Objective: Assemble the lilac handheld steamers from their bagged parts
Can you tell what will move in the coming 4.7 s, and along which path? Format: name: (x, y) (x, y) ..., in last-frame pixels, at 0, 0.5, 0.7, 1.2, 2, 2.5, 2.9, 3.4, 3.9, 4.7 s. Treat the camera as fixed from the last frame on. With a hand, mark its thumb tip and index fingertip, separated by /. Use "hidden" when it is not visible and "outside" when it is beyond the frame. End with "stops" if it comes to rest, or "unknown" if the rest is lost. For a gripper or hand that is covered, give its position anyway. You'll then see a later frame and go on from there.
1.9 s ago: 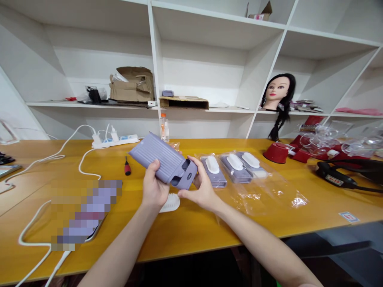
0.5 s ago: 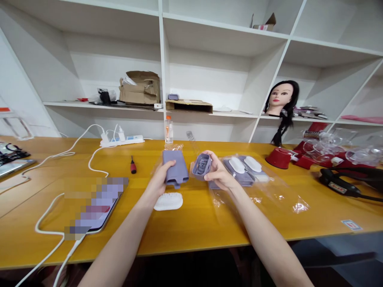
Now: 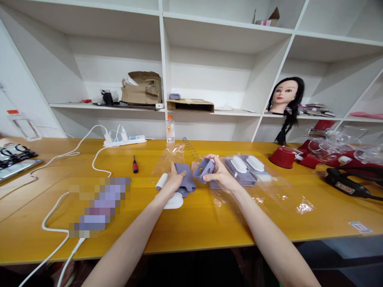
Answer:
lilac ribbed steamer body: (179, 174) (185, 184) (188, 188) (188, 188) (188, 188) (188, 188) (188, 188) (188, 188) (188, 188) (187, 182)
lilac end cap with metal spring: (204, 169) (200, 174) (195, 175) (190, 173) (193, 179) (191, 178) (189, 175) (189, 178) (193, 171) (210, 165)
right hand: (203, 178)/(207, 158) (203, 187)/(203, 161) (198, 185)/(199, 161) (191, 182)/(192, 167) (194, 182)/(192, 175) (189, 181)/(193, 175) (200, 178)/(198, 167) (199, 177)/(194, 163) (201, 170)/(201, 162) (213, 161)/(213, 161)

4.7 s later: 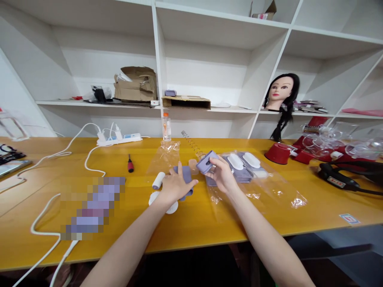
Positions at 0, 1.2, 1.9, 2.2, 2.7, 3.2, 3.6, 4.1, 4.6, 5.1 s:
lilac ribbed steamer body: (183, 180) (154, 155) (173, 160) (172, 160) (172, 159) (172, 159) (171, 159) (171, 160) (169, 159) (173, 161)
lilac end cap with metal spring: (207, 163) (211, 168) (198, 171) stops
left hand: (196, 179)/(182, 167) (153, 154)/(151, 148) (175, 159)/(169, 153) (172, 158)/(165, 152) (171, 157)/(164, 151) (172, 158)/(164, 151) (169, 157)/(162, 151) (170, 158)/(164, 152) (170, 159)/(162, 152) (175, 162)/(165, 154)
right hand: (210, 158)/(210, 158) (210, 161)/(213, 166) (199, 165)/(198, 166) (200, 164)/(198, 164) (200, 164)/(196, 163) (198, 166)/(196, 163) (199, 165)/(197, 163) (200, 166)/(197, 163) (198, 170)/(196, 164) (199, 169)/(197, 164)

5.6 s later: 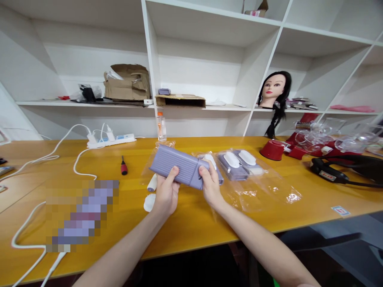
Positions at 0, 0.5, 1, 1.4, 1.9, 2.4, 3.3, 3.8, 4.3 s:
lilac ribbed steamer body: (174, 165) (175, 167) (176, 169) (170, 165) (166, 161) (166, 162) (168, 165) (163, 160) (164, 161)
lilac end cap with metal spring: (200, 175) (200, 177) (200, 177) (194, 173) (192, 172) (193, 173) (196, 174) (187, 171) (191, 172)
left hand: (176, 165)/(168, 156) (180, 168)/(167, 159) (180, 169)/(165, 160) (171, 163)/(166, 156) (167, 161)/(159, 154) (168, 163)/(159, 155) (176, 167)/(160, 156) (163, 157)/(157, 152) (165, 160)/(159, 154)
right hand: (201, 166)/(198, 165) (203, 167)/(198, 164) (208, 165)/(199, 170) (198, 165)/(193, 167) (195, 176)/(190, 161) (196, 176)/(191, 161) (196, 177)/(191, 161) (187, 185)/(190, 154) (193, 179)/(190, 158)

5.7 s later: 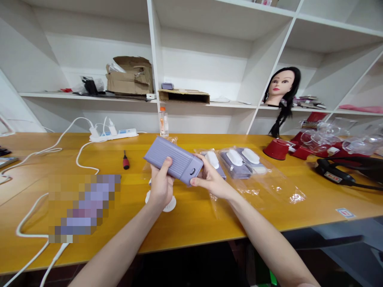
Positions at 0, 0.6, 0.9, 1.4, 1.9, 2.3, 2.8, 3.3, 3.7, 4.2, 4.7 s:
lilac ribbed steamer body: (169, 159) (167, 156) (165, 156) (161, 154) (164, 156) (163, 158) (164, 159) (169, 161) (165, 159) (163, 159) (160, 158)
left hand: (169, 157)/(162, 150) (168, 155)/(162, 150) (165, 153)/(161, 148) (162, 151)/(157, 147) (164, 153)/(157, 148) (164, 154)/(158, 149) (166, 155)/(161, 149) (168, 157)/(168, 151) (168, 156)/(165, 150) (166, 156)/(160, 149) (162, 155)/(159, 149)
right hand: (190, 182)/(191, 156) (192, 178)/(192, 155) (192, 178)/(193, 155) (196, 176)/(195, 154) (198, 176)/(196, 160) (199, 174)/(191, 164) (195, 173)/(187, 175) (195, 176)/(181, 171) (188, 179)/(192, 152) (190, 182)/(193, 152) (191, 181)/(195, 154)

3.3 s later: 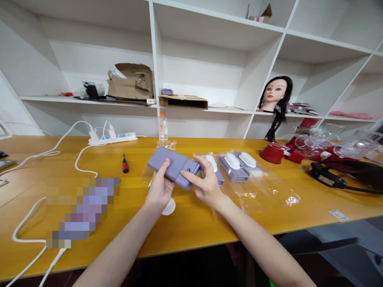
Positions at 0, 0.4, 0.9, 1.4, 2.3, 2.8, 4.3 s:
lilac ribbed steamer body: (169, 164) (165, 163) (163, 163) (160, 162) (159, 160) (161, 161) (167, 162)
lilac end cap with metal spring: (189, 174) (189, 167) (187, 169) (189, 169) (192, 166) (191, 166) (194, 170)
left hand: (168, 160)/(168, 155) (168, 159)/(164, 153) (166, 159)/(160, 153) (162, 158)/(160, 153) (160, 157)/(158, 151) (161, 158)/(159, 152) (165, 159)/(166, 152)
right hand: (194, 179)/(180, 174) (187, 182)/(191, 155) (189, 184)/(192, 155) (190, 184)/(194, 157) (192, 181)/(197, 155) (192, 181)/(197, 155) (193, 186)/(199, 158)

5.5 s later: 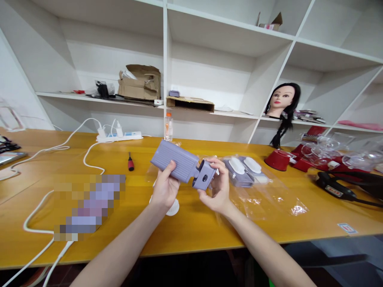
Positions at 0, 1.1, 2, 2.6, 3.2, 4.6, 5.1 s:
right hand: (200, 190)/(211, 167) (195, 188)/(202, 160) (200, 186)/(207, 161) (202, 190)/(206, 162) (201, 187)/(206, 162) (200, 188)/(205, 162) (200, 185)/(206, 159)

